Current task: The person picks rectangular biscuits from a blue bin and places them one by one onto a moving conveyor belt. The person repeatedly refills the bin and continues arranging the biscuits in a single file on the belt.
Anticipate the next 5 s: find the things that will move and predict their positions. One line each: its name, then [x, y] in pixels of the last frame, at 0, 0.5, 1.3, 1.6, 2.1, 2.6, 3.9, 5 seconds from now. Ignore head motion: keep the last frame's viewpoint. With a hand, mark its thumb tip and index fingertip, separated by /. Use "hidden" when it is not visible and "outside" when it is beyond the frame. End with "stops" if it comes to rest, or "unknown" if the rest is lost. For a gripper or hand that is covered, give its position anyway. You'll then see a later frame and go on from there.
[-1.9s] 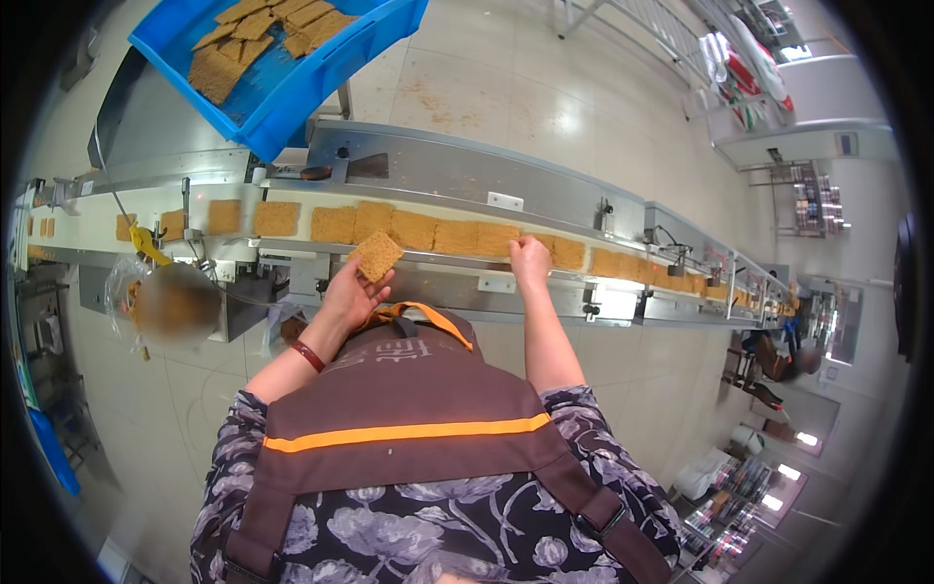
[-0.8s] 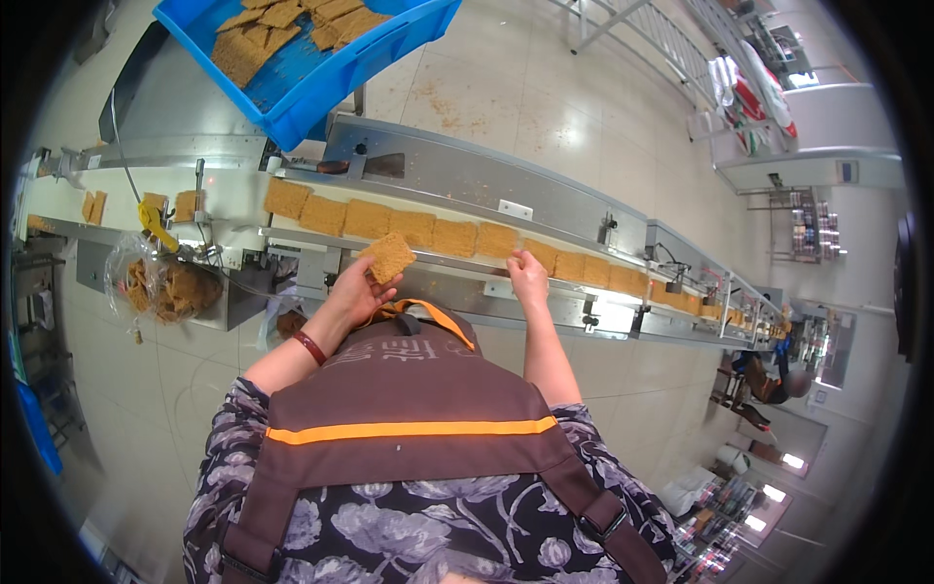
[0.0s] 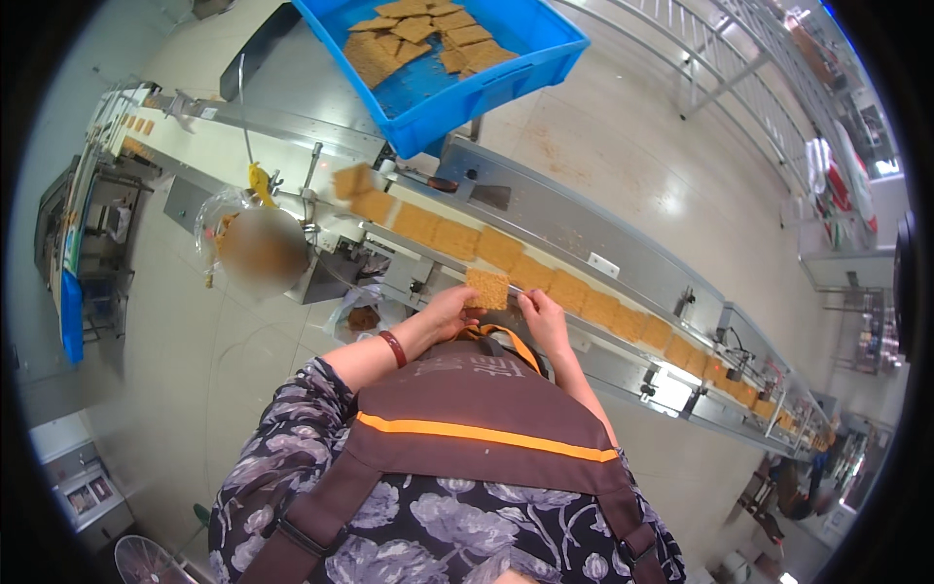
stack of biscuits: [487, 57] [487, 57] [487, 57] [487, 57] [492, 61] [499, 55] [480, 131] [490, 261]
left hand: [476, 291]/[482, 292] [422, 240]/[405, 223] [400, 237]/[414, 219] [436, 148]/[449, 151] [501, 61]/[478, 78] [496, 50]/[494, 60] [464, 128]/[481, 118] [455, 250]/[463, 237]
right hand: [521, 298]/[524, 299] [509, 298]/[508, 298] [493, 261]/[502, 257] [530, 291]/[534, 289] [544, 309]/[546, 308] [543, 298]/[546, 295] [552, 260]/[550, 257] [518, 256]/[514, 253]

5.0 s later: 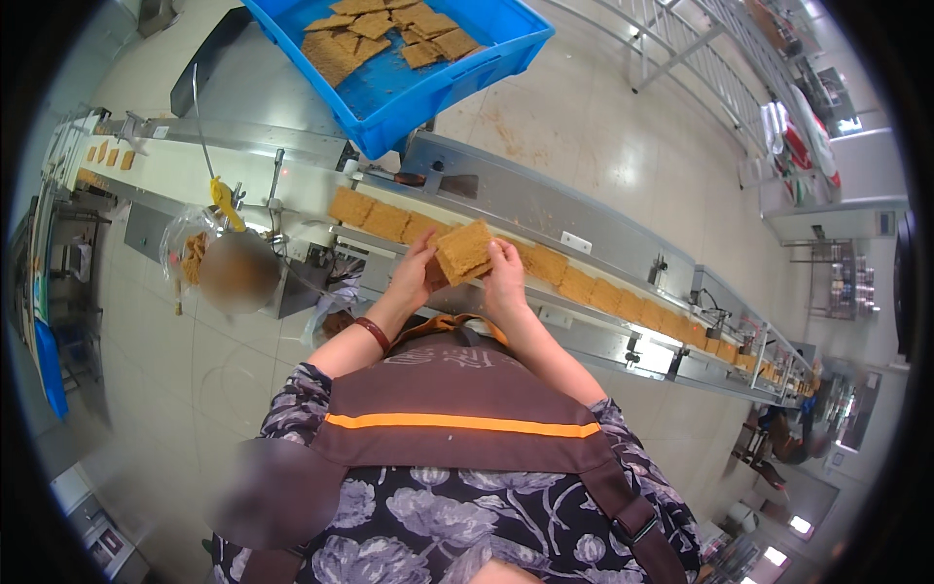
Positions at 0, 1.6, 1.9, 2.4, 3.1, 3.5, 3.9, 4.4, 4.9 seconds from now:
stack of biscuits: [466, 251] [436, 274] [439, 276] [425, 281] [430, 280] [436, 281] [441, 276] [439, 275] [406, 277]
left hand: [429, 245]/[435, 231] [408, 254]/[432, 253] [417, 252]/[440, 251] [398, 260]/[427, 258] [406, 262]/[433, 260] [412, 261]/[436, 260] [418, 257]/[442, 256] [417, 254]/[440, 252] [387, 267]/[405, 262]
right hand: [493, 243]/[488, 240] [458, 273]/[466, 258] [453, 286]/[465, 263] [445, 292]/[451, 268] [452, 288]/[456, 273] [492, 276]/[507, 258] [480, 276]/[485, 272] [462, 280]/[465, 273] [464, 248]/[461, 247]

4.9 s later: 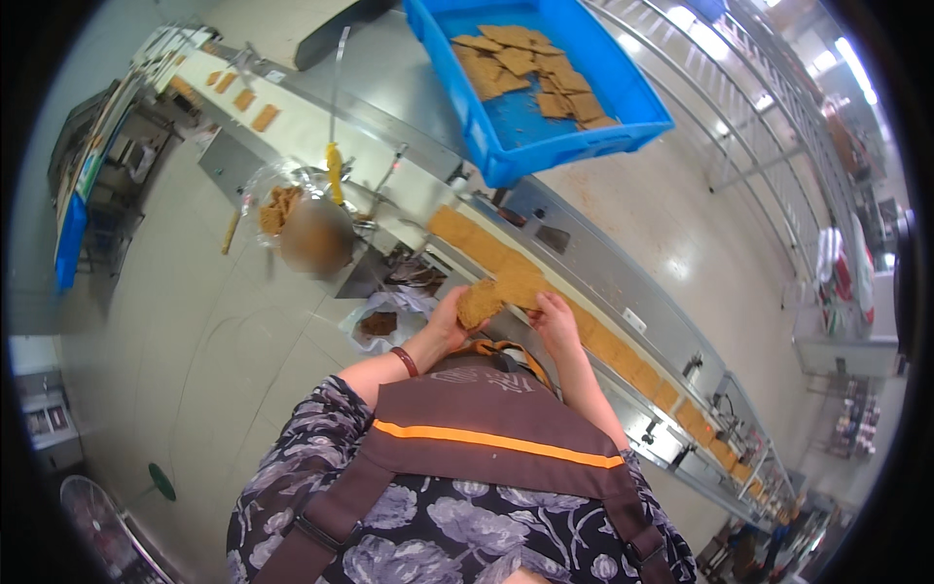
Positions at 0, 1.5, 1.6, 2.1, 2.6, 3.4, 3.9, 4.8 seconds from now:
stack of biscuits: [479, 304] [495, 315] [494, 316] [495, 322] [517, 320] [506, 322] [522, 321] [513, 319]
left hand: [464, 288]/[481, 290] [483, 295]/[498, 301] [483, 296]/[497, 303] [486, 300]/[500, 306] [511, 299]/[522, 307] [496, 298]/[511, 308] [514, 296]/[527, 307] [502, 301]/[522, 304]
right hand: [540, 295]/[536, 293] [566, 329]/[580, 321] [572, 330]/[587, 322] [578, 309]/[592, 309] [605, 354]/[607, 354] [581, 322]/[589, 315] [624, 368]/[632, 367] [552, 332]/[567, 320]

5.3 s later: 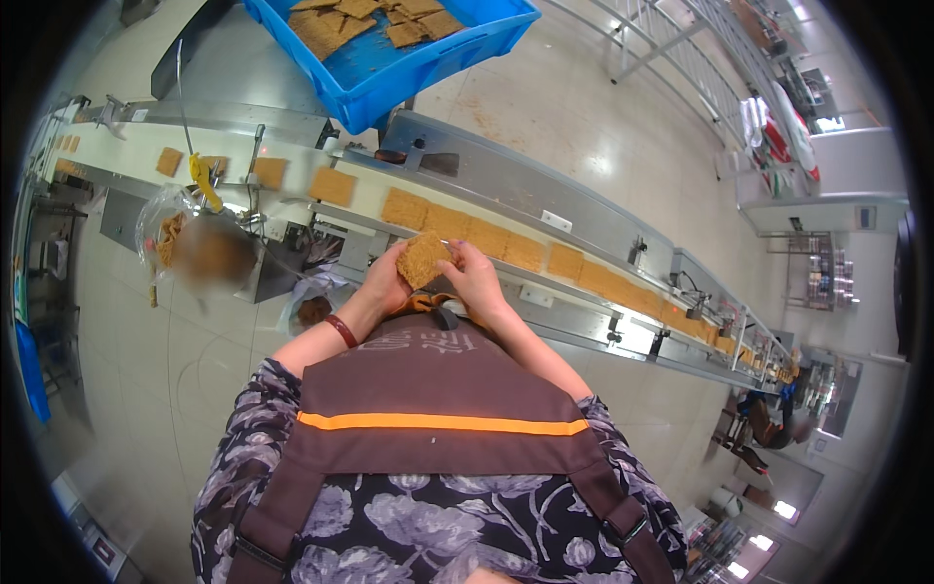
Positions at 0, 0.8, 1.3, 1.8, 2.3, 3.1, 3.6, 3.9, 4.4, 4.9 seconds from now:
stack of biscuits: [423, 260] [403, 256] [415, 257] [421, 260] [417, 263] [437, 252] [397, 266] [392, 270] [424, 266] [446, 266]
rectangular biscuit: hidden hidden hidden hidden hidden hidden hidden [456, 223] [522, 263] [546, 259]
left hand: [405, 243]/[425, 238] [382, 243]/[400, 240] [400, 242]/[414, 244] [407, 247]/[422, 247] [404, 254]/[416, 251] [415, 249]/[418, 250] [381, 265]/[383, 265] [375, 271]/[376, 270] [408, 261]/[411, 261] [429, 259]/[431, 260]
right hand: [440, 266]/[452, 247] [488, 235]/[498, 234] [535, 257]/[549, 248] [458, 243]/[462, 224] [445, 247]/[451, 232] [453, 253]/[452, 257] [435, 213]/[456, 206] [450, 212]/[475, 208] [533, 279]/[529, 280] [553, 269]/[551, 271]

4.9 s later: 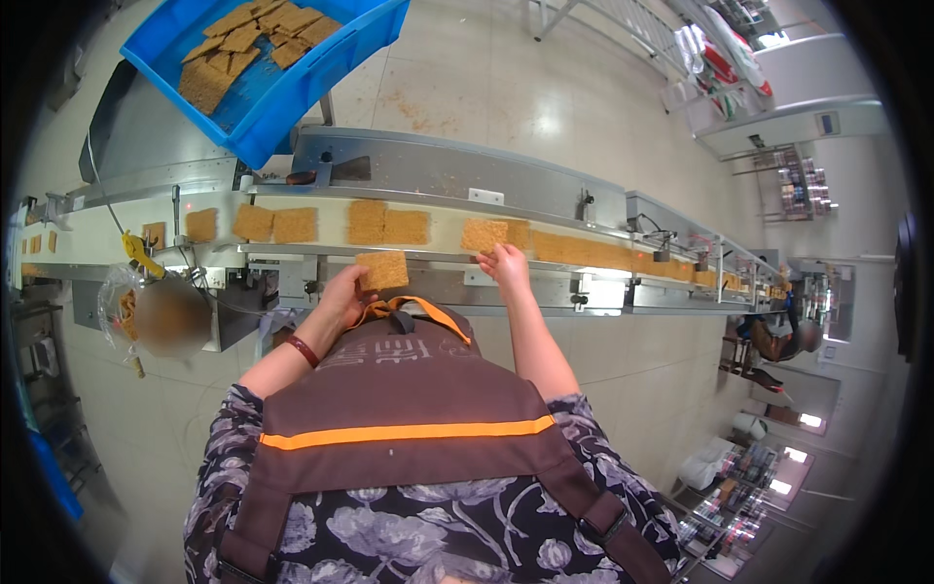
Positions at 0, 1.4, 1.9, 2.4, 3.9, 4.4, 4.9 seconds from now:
stack of biscuits: [382, 270] [395, 262] [371, 260] [347, 242] hidden hidden hidden
rough rectangular biscuit: hidden hidden hidden hidden [408, 247] [401, 258] [372, 261]
rectangular biscuit: hidden hidden hidden hidden [301, 222] [301, 222] [450, 232]
left hand: [363, 268]/[366, 268] [378, 260]/[380, 257] [353, 264]/[357, 261] [328, 255]/[330, 243] [402, 237]/[402, 233] [398, 248]/[394, 242] [365, 254]/[362, 248]
right hand: [494, 244]/[494, 245] [425, 258]/[425, 258] [391, 258]/[390, 261] [424, 233]/[428, 220] [417, 223]/[418, 220] [410, 240]/[412, 237] [443, 235]/[462, 219]

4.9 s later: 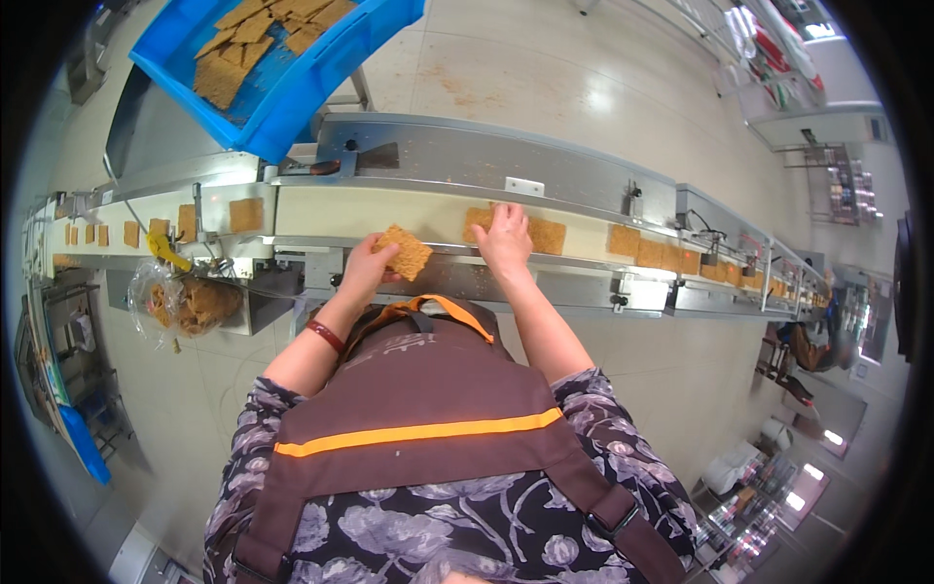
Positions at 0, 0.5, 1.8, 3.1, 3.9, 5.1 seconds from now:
rough rectangular biscuit: [403, 253] [411, 267] [413, 271] [426, 252] [572, 233] hidden
rectangular biscuit: [486, 225] [571, 233] [616, 240] hidden hidden hidden
left hand: [396, 245]/[394, 238] [403, 259]/[402, 253] [404, 265]/[405, 260] [415, 248]/[417, 242] [411, 258]/[415, 259] [256, 65]/[262, 59]
right hand: [480, 226]/[501, 209] [563, 226]/[588, 221] [616, 239]/[627, 237] [471, 217]/[472, 205] [584, 230]/[582, 222] [481, 235]/[483, 230]

